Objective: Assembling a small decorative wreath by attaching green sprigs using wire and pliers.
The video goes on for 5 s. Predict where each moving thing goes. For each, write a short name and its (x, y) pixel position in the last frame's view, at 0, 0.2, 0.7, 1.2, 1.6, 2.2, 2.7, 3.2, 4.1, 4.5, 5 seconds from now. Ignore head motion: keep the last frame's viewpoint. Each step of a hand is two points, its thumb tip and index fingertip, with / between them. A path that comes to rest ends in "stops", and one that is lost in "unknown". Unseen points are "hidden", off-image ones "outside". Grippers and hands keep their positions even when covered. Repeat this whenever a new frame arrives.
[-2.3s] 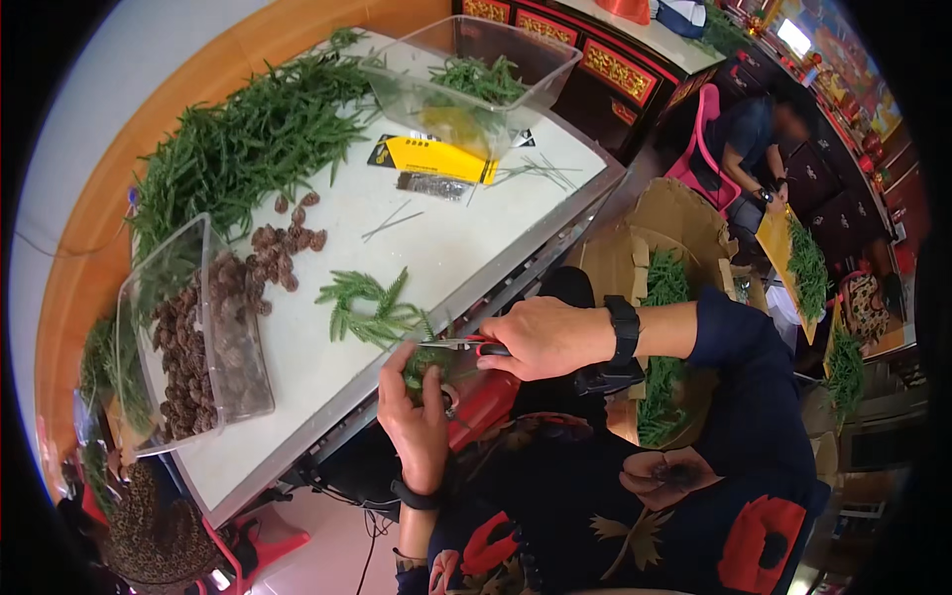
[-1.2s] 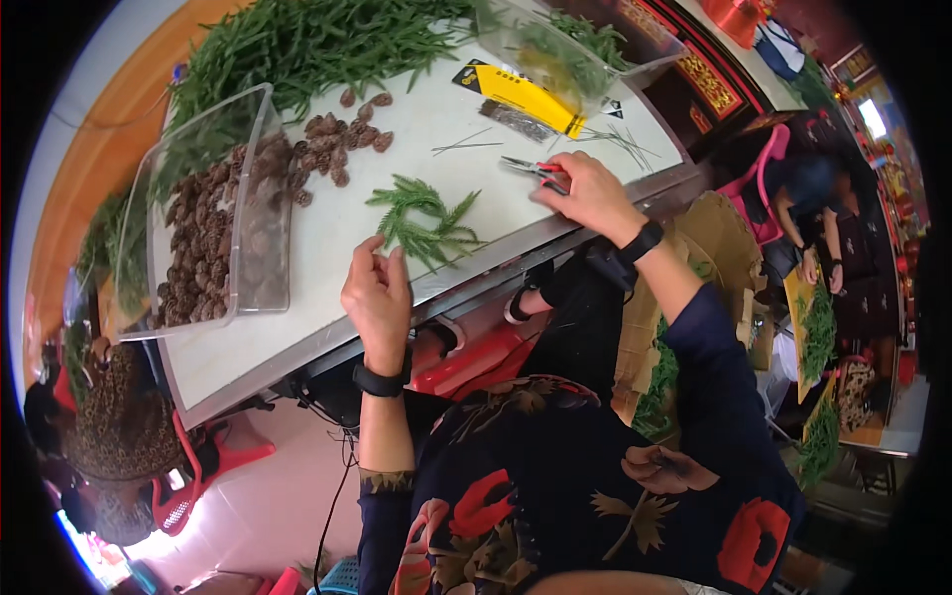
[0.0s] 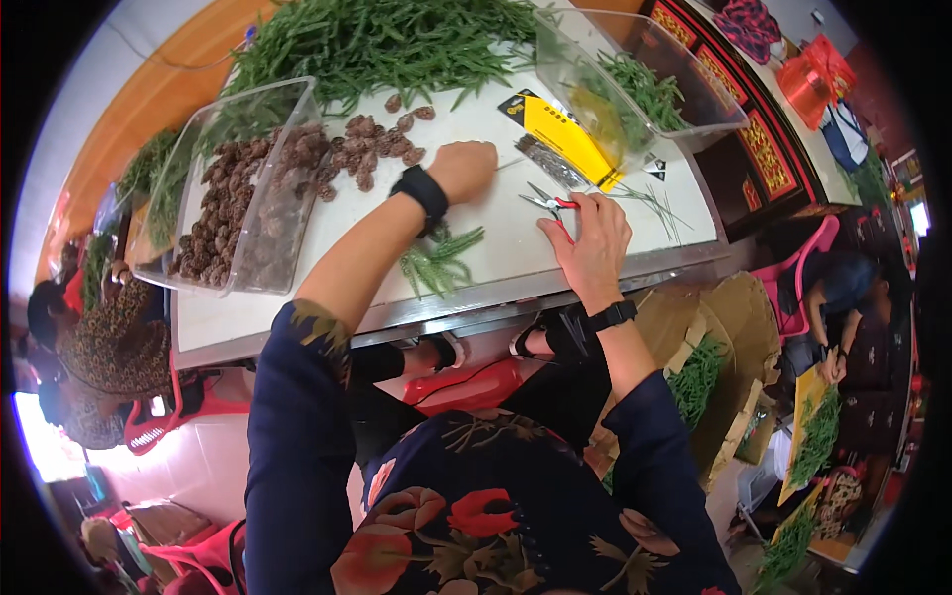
small brown pine cone: hidden hidden hidden hidden hidden (409, 283) (407, 301) (408, 316) (397, 318) (405, 323) (417, 335)
thin wire piece: hidden (490, 165) (518, 193) (498, 219) (477, 246) (435, 300) (424, 315) (403, 311) (391, 317) (403, 321) (414, 330)
left hand: (481, 168)/(478, 165) (471, 163)/(465, 160) (497, 185)/(506, 166) (471, 159)/(458, 162) (411, 150)/(409, 142) (386, 294)/(400, 259) (383, 312)/(392, 272) (383, 309)/(400, 290) (369, 313)/(381, 305) (379, 314)/(391, 311) (392, 327)/(406, 322)
right hand: (549, 223)/(578, 197) (545, 226)/(576, 198) (548, 221)/(572, 199) (567, 206)/(554, 203) (542, 217)/(535, 206) (455, 311)/(452, 299) (447, 322)/(447, 313) (436, 329)/(433, 319) (429, 346)/(429, 343) (438, 339)/(438, 339) (449, 329)/(445, 329)

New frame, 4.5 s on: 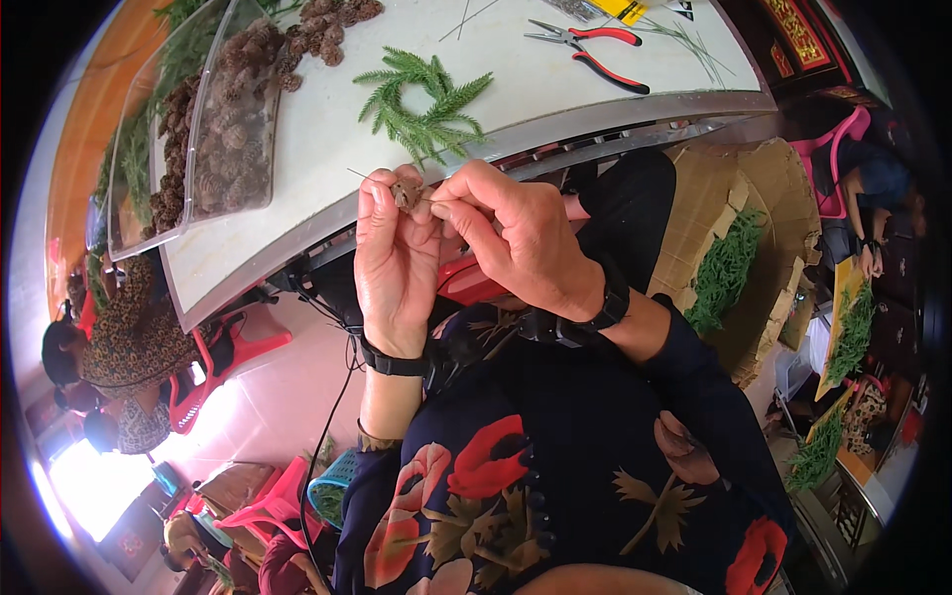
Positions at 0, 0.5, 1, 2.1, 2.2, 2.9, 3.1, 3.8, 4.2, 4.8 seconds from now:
small brown pine cone: (405, 193) (423, 204) (440, 218) (437, 252) (443, 252) hidden hidden (465, 242) (470, 244) (463, 224)
thin wire piece: (402, 190) (417, 199) (436, 206) (442, 219) (441, 221) (448, 212) (458, 209) (463, 226) hidden hidden
left hand: (369, 190)/(384, 182) (389, 201)/(406, 192) (408, 212)/(432, 197) (421, 227)/(430, 236) (426, 227)/(433, 230) (444, 226)/(463, 227) (446, 225)/(461, 226) (452, 240)/(472, 242) (454, 238)/(475, 247) (461, 231)/(453, 221)
right hand: (450, 204)/(450, 203) (462, 188)/(457, 188) (471, 196)/(471, 196) (472, 214)/(462, 215) (453, 223)/(442, 222) (462, 206)/(459, 211) (468, 213)/(474, 214) (491, 222)/(481, 217) (496, 223)/(476, 223) (485, 219)/(483, 211)

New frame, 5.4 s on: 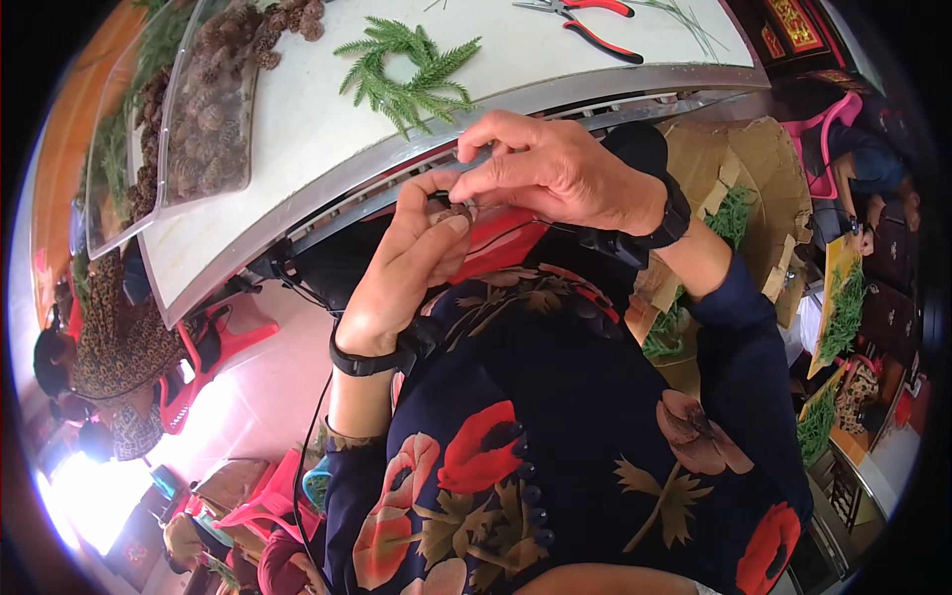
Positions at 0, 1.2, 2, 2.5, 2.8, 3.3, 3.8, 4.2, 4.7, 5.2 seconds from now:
small brown pine cone: (454, 216) (454, 199) (507, 202) (498, 208) (480, 205) (399, 153) (435, 152) (445, 159) (457, 134) hidden
green artificial pine sprig: (403, 94) (403, 94) (409, 74) (350, 73) (370, 58) (378, 65) (399, 83) (422, 97) (428, 103) (446, 99)
thin wire piece: (460, 205) (457, 168) hidden hidden hidden hidden hidden hidden hidden hidden
left hand: (459, 219)/(459, 185) (467, 198)/(427, 150) (361, 52)/(373, 28) (313, 55)/(305, 25) (314, 75)/(303, 62) (343, 107)/(331, 87) (359, 115)/(347, 95) (376, 125)/(380, 112) (375, 133)/(393, 117) (408, 135)/(416, 125)
right hand: (495, 188)/(467, 188) (466, 172)/(457, 173) (526, 174)/(517, 183) (511, 180)/(503, 188) (489, 177)/(485, 186) (413, 121)/(412, 114) (434, 120)/(442, 115) (445, 123)/(455, 119) (456, 153)/(460, 117) (470, 145)/(452, 126)

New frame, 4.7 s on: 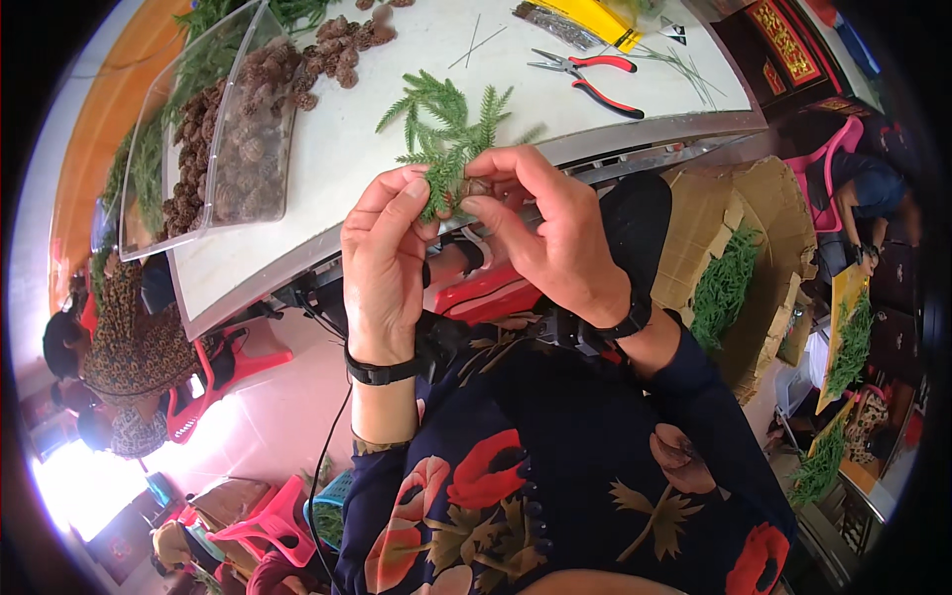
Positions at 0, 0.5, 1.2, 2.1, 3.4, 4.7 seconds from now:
small brown pine cone: (474, 190) hidden hidden (493, 215) (499, 205) (514, 242)
green artificial pine sprig: (451, 161) (466, 158) (462, 154) (480, 172) (486, 178) (484, 246)
left hand: (404, 185)/(420, 172) (433, 188)/(440, 180) (455, 196)/(447, 189) (467, 206)/(463, 196) (457, 199)/(456, 192) (496, 220)/(495, 208)
right hand: (473, 207)/(477, 176) (486, 200)/(470, 184) (483, 208)/(482, 190) (504, 185)/(494, 176) (508, 216)/(483, 148) (505, 207)/(504, 201)

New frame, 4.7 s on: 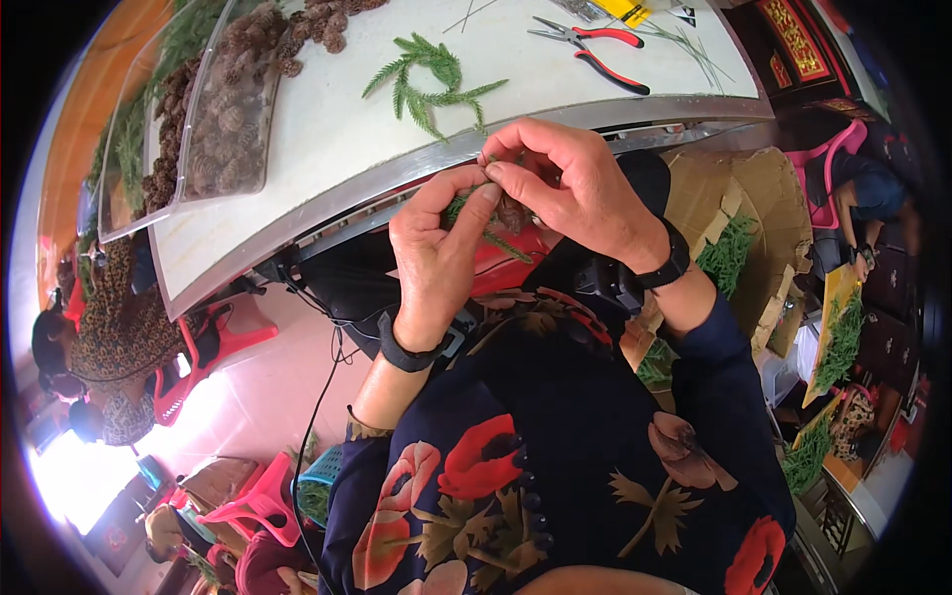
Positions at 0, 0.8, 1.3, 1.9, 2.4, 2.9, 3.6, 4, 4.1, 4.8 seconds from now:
red-handled needle-nose pliers: (579, 37) (579, 37) (578, 39) (575, 47) (535, 159) (538, 190) (521, 161) (517, 172) stops
small brown pine cone: (509, 214) (506, 220) (472, 208) (465, 216) (477, 248) (482, 274) (454, 219) (436, 242) (432, 244) (431, 230)
green artificial pine sprig: (476, 217) (481, 224) (496, 180) (500, 217) (514, 249) (518, 288) (488, 231) (481, 274) (477, 277) (472, 236)
left hand: (490, 190)/(489, 178) (490, 195)/(495, 190) (448, 184)/(450, 172) (448, 180)/(456, 177) (471, 197)/(480, 194) (485, 225)/(497, 221) (449, 180)/(455, 172) (439, 196)/(457, 183) (438, 203)/(456, 185) (446, 188)/(455, 175)
right hand: (501, 176)/(500, 170) (516, 183)/(506, 173) (613, 74)/(609, 25) (606, 75)/(596, 46) (575, 169)/(545, 135) (575, 210)/(553, 177) (557, 183)/(560, 152) (553, 201)/(518, 148) (553, 204)/(516, 149) (569, 210)/(551, 164)

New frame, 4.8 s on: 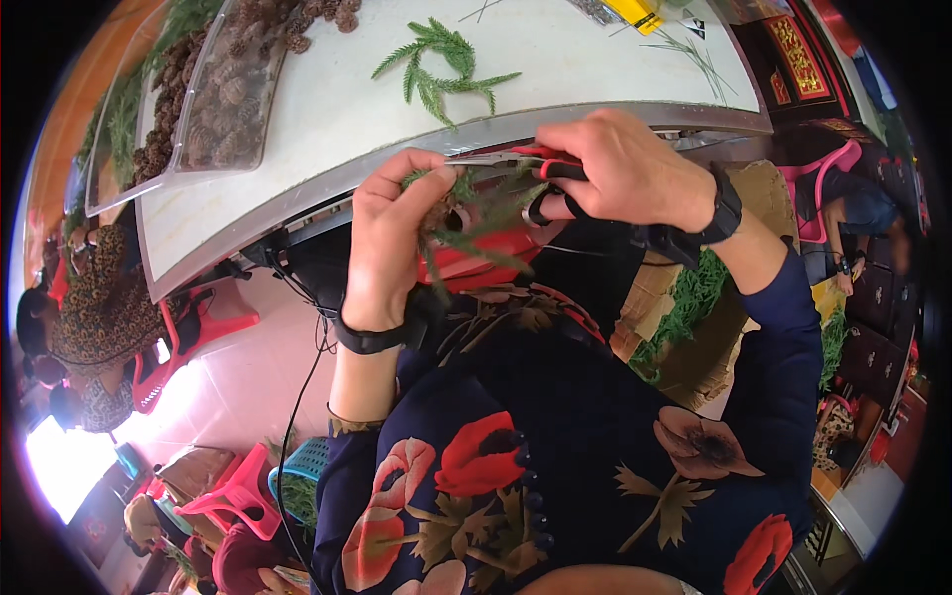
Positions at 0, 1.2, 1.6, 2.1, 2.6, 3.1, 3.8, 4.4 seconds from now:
small brown pine cone: (434, 217) (448, 229) (440, 245) (451, 221) (439, 245) (455, 228) (452, 218) (440, 232)
green artificial pine sprig: (476, 226) (489, 235) (481, 281) (480, 225) (483, 276) (504, 251) (483, 221) (485, 269)
left hand: (453, 175)/(462, 163) (458, 171)/(470, 172) (454, 195)/(472, 188) (452, 173)/(456, 171) (462, 200)/(473, 187) (468, 182)/(476, 183) (451, 168)/(459, 166) (448, 184)/(462, 178)
right hand: (572, 206)/(557, 159) (567, 175)/(549, 136) (550, 177)/(525, 134) (548, 202)/(550, 169) (552, 181)/(532, 143) (561, 193)/(576, 172) (544, 194)/(555, 171) (551, 192)/(539, 140)

